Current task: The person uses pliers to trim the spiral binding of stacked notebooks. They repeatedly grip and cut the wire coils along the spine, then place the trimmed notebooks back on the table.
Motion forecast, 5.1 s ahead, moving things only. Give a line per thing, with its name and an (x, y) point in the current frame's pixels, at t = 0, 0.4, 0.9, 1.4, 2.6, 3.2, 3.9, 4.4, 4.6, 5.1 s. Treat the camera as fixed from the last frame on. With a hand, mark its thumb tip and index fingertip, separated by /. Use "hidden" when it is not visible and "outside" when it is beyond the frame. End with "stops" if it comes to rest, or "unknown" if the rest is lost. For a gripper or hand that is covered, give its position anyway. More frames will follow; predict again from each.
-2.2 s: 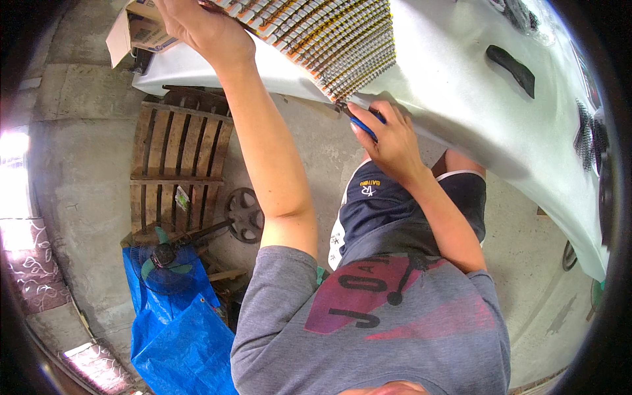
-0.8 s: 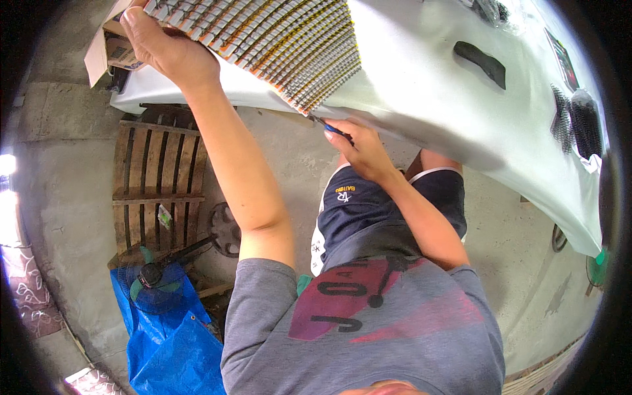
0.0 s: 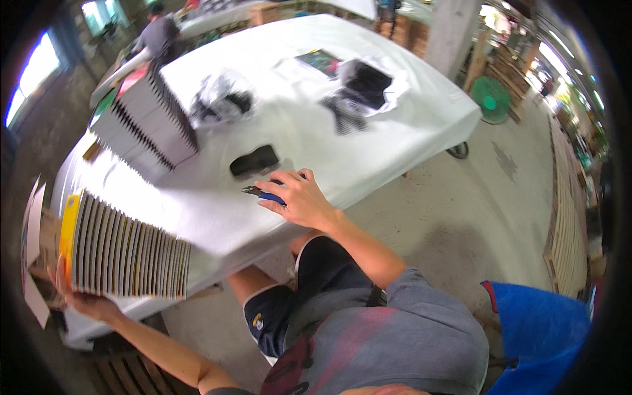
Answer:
blue-handled cutting pliers: (265, 194) (285, 173) (292, 173) stops
left hand: (64, 293)/(54, 263) (66, 322)/(49, 289) (164, 255)/(153, 245) (209, 227)/(187, 216) (190, 259)/(170, 254) (175, 295)/(156, 293) (177, 286)/(157, 288) (177, 292)/(157, 289) (177, 291)/(158, 290) (193, 354)/(180, 370)
right hand: (260, 208)/(256, 190) (285, 184)/(283, 168) (312, 170)/(310, 155) (331, 162)/(331, 151) (319, 176)/(315, 160) (392, 156)/(389, 135) (395, 242)/(396, 249) (528, 304)/(537, 306) (536, 244)/(535, 257) (431, 332)/(426, 338)

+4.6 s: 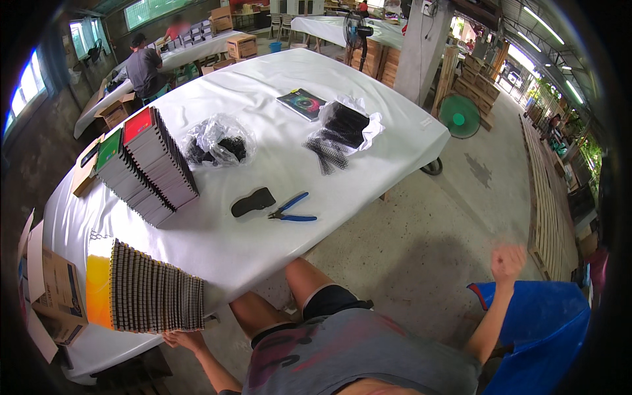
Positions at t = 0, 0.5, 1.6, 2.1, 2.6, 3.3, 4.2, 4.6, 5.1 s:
stack of yellow spiral notebooks: (141, 289) (141, 289) (141, 289) (141, 289) (141, 289) (143, 274) (173, 235) (185, 226) (186, 225)
left hand: (183, 324)/(166, 324) (207, 381)/outside unknown
right hand: (503, 246)/(503, 256) (424, 337)/(421, 343) unknown

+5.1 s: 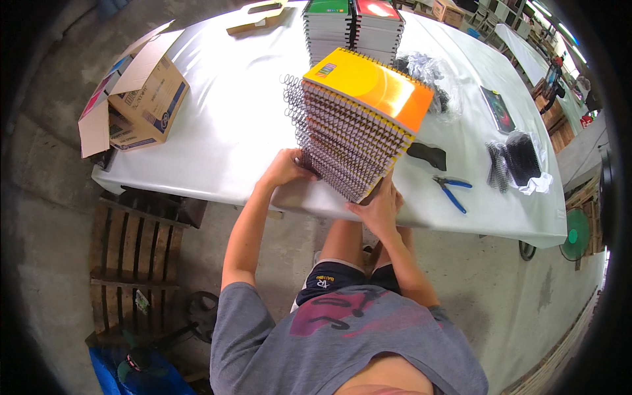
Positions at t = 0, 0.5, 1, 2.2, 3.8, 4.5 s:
stack of yellow spiral notebooks: (357, 123) (362, 125) (359, 129) (346, 135) (349, 138) (323, 136)
left hand: (313, 177)/(311, 163) (323, 206)/(316, 197) (303, 203)/(290, 178) (263, 127)/(292, 107) (241, 111)/(273, 96) (275, 142)/(253, 114)
right hand: (349, 206)/(393, 166) (374, 197)/(370, 153) (397, 173)/(386, 134) (361, 175)/(375, 120) (365, 154)/(393, 95) (412, 155)/(401, 114)

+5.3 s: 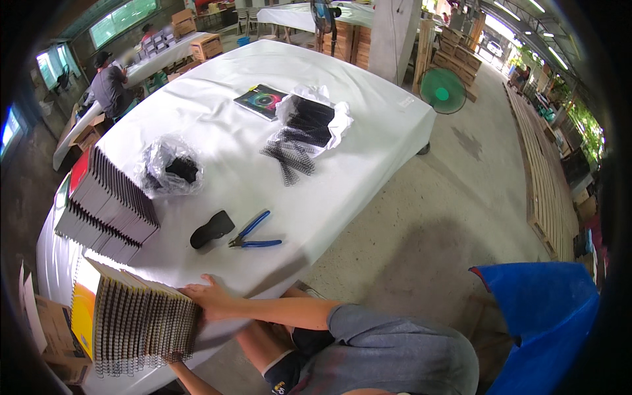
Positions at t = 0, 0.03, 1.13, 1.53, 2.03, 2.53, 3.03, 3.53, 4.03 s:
blue-handled cutting pliers: (251, 236) (251, 236) (251, 236) (251, 236) (251, 247) (206, 349) stops
stack of yellow spiral notebooks: (133, 316) (134, 316) (155, 361) stops
left hand: (149, 343)/(145, 335) (148, 342)/(144, 334) (166, 393)/(157, 375) (201, 355)/(182, 357) (189, 355)/(184, 357) (187, 360)/(184, 356) stops
right hand: (199, 322)/(178, 291) (199, 320)/(177, 290) (225, 287)/(202, 249) (253, 247)/(242, 212) (252, 259)/(250, 237) (220, 349)/(203, 338) (217, 349)/(203, 337) stops

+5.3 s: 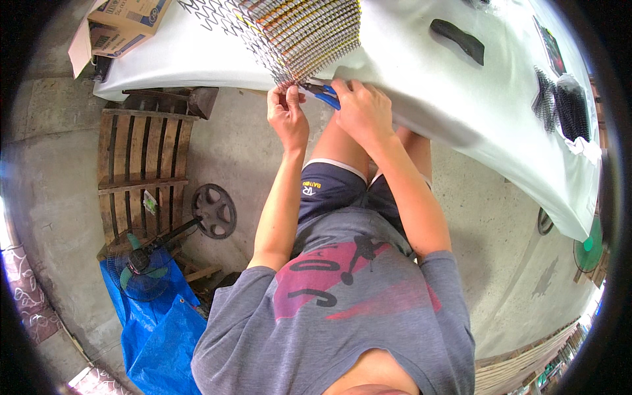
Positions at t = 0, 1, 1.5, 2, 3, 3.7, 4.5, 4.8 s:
bunch of black coil offcuts: hidden hidden (286, 109) (276, 97) hidden (286, 105) (274, 94) (273, 95)
left hand: (292, 86)/(291, 86) (293, 90)/(291, 88) (267, 105)/(280, 96) (285, 80)/(286, 83) (285, 85)/(283, 82) (274, 95)/(284, 93) (281, 77)/(284, 80) (281, 75)/(282, 75)
right hand: (344, 105)/(339, 87) (339, 100)/(334, 83) (342, 101)/(339, 75) (336, 100)/(331, 78) stops

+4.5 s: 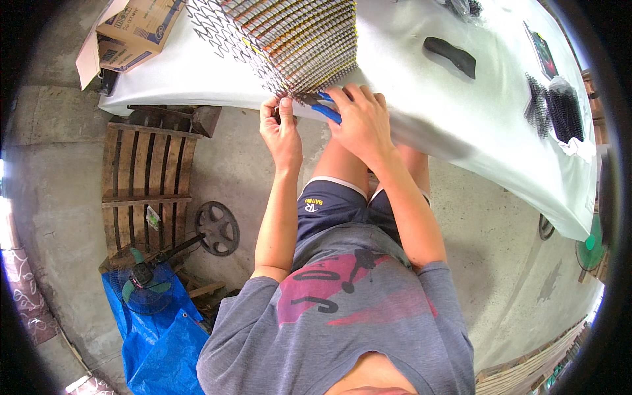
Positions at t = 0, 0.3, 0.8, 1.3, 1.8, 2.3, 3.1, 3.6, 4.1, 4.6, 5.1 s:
left hand: (284, 98)/(287, 101) (284, 97)/(285, 97) (288, 102)/(283, 94) (287, 102)/(286, 99) (273, 110)/(281, 102) (282, 93)/(281, 88) (280, 93)/(278, 89) (283, 94)/(280, 90) (283, 95)/(279, 92) (269, 106)/(272, 91) (276, 94)/(279, 82)
right hand: (336, 117)/(330, 94) (337, 118)/(329, 96) (336, 113)/(331, 86) (337, 114)/(326, 92) (338, 111)/(333, 85) (332, 113)/(328, 85) (337, 112)/(327, 87) (332, 110)/(327, 82) (335, 108)/(323, 86) (339, 106)/(333, 80) (337, 104)/(326, 78)

